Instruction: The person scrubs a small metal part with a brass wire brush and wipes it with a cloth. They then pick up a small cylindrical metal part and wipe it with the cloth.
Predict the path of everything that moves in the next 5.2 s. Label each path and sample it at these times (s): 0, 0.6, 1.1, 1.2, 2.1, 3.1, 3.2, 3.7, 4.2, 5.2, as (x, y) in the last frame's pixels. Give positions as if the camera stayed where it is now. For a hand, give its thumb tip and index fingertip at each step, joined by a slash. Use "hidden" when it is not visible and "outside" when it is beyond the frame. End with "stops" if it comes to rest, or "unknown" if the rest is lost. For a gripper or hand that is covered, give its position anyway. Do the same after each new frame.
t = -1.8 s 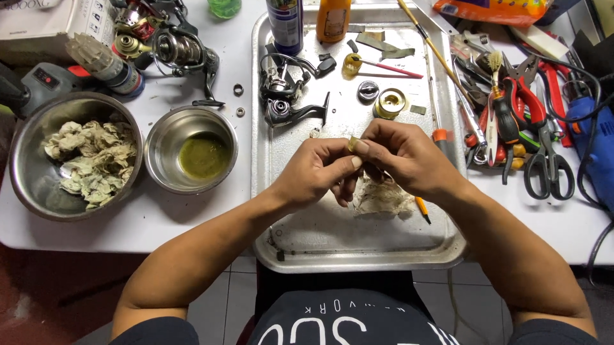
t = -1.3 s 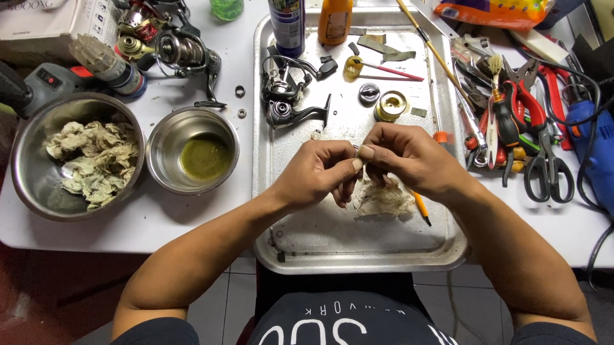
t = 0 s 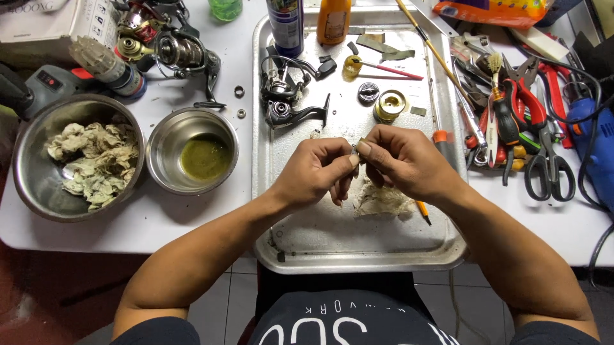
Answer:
small round metal disc: (354, 151) (355, 150) (357, 148) (355, 145) hidden (362, 168) (363, 166) (360, 160) (360, 156) (361, 155)
olive sandpaper strip: (363, 145) (364, 140) (370, 130) (373, 127) (359, 151) (366, 161) (367, 159) (372, 152) (368, 159) (369, 159)
left hand: (360, 157)/(356, 174) (360, 157)/(359, 174) (357, 152)/(355, 170) (353, 150)/(354, 168) (360, 165)/(355, 182) (360, 173)/(359, 188) (359, 171)/(357, 186) (359, 166)/(357, 180) (359, 160)/(359, 175) (360, 161)/(360, 176)
right hand: (360, 147)/(364, 165) (360, 143)/(363, 165) (369, 131)/(369, 155) (376, 130)/(368, 147) (361, 152)/(365, 167) (364, 165)/(373, 180) (374, 160)/(375, 170) (377, 156)/(372, 159) (371, 159)/(376, 172) (370, 156)/(370, 172)

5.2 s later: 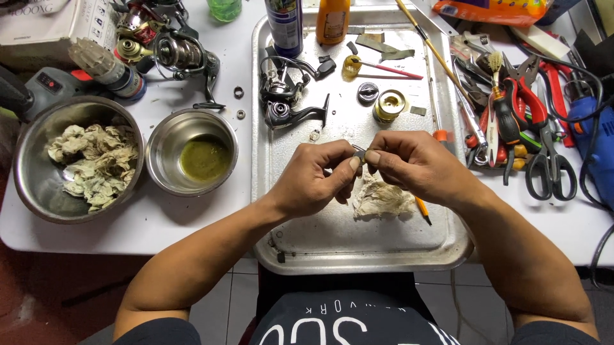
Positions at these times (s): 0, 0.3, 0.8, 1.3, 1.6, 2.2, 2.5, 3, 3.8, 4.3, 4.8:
olive sandpaper strip: (368, 159) (370, 159) (370, 158) (373, 145) (366, 150) (365, 149) (368, 152) (364, 159) (367, 161) (369, 162) (371, 162)

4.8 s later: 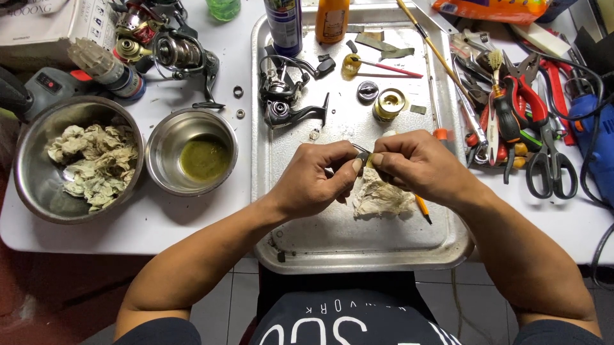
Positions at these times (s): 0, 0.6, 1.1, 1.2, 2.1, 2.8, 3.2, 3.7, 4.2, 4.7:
small round metal disc: (363, 158) (362, 158) (361, 159) (359, 159) (363, 163) (354, 156) (354, 154) (355, 151) (357, 150) (355, 145)
olive sandpaper strip: (371, 161) (371, 161) (383, 138) (380, 135) (361, 154) (361, 147) (361, 147) (364, 145) stops
left hand: (362, 162)/(364, 175) (362, 163)/(365, 176) (355, 161)/(356, 180) (354, 160)/(354, 179) (359, 167)/(357, 180) (357, 160)/(354, 174) (359, 157)/(356, 173) (358, 156)/(359, 172) (360, 157)/(362, 171) (355, 148)/(356, 165)
right hand: (376, 158)/(367, 172) (375, 160)/(373, 177) (391, 130)/(380, 149) (388, 134)/(369, 139) (370, 156)/(373, 150) (368, 157)/(370, 162) (364, 156)/(368, 166) (367, 154)/(372, 166) (367, 144)/(371, 160) (364, 140)/(369, 157)

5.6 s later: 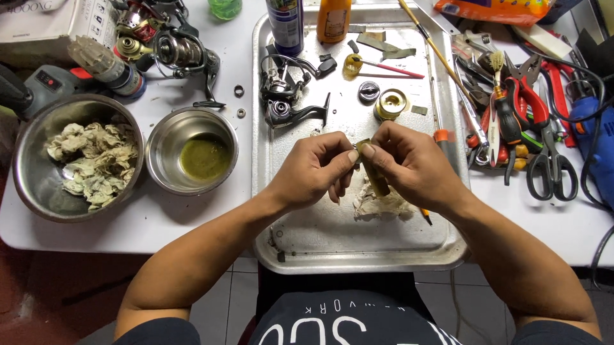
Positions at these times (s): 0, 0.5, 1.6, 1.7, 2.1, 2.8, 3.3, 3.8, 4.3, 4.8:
olive sandpaper strip: (371, 165) (370, 161) (368, 162) (370, 161) (368, 161) (385, 144) (360, 145) stops
right hand: (363, 151)/(367, 162) (359, 145)/(369, 164) (366, 145)/(376, 157) (368, 143)/(377, 156) (364, 143)/(374, 152) (382, 127)/(380, 128) (362, 148)/(363, 147) (362, 149)/(370, 164) stops

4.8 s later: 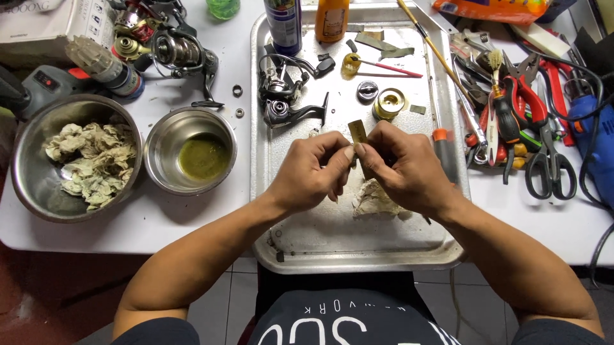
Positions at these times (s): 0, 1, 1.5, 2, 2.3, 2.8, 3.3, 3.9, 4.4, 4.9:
olive sandpaper strip: (361, 141) (360, 139) (360, 140) (362, 143) (363, 139) (369, 132) (363, 134) (368, 129) (362, 141) (354, 138)

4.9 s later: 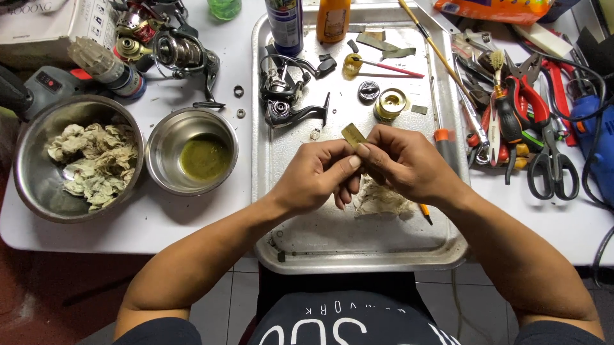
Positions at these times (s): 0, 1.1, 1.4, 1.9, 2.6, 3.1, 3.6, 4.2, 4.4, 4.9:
olive sandpaper strip: (355, 138) (356, 139) (352, 138) (350, 145) (350, 145) (358, 150) (358, 151) (358, 152) (363, 161) (368, 155)
left hand: (360, 159)/(365, 171) (357, 155)/(361, 169) (357, 157)/(361, 171) (357, 158)/(362, 171) (359, 162)/(366, 169) (352, 159)/(353, 169) (357, 157)/(360, 169) (358, 159)/(364, 173) (359, 163)/(364, 177) (356, 174)/(368, 174)
right hand: (363, 148)/(366, 165) (361, 148)/(364, 165) (359, 145)/(363, 167) (359, 148)/(366, 167) (360, 144)/(366, 163) (365, 149)/(361, 164) (365, 153)/(365, 174) (365, 156)/(369, 174) (372, 155)/(369, 176) (378, 150)/(374, 170)

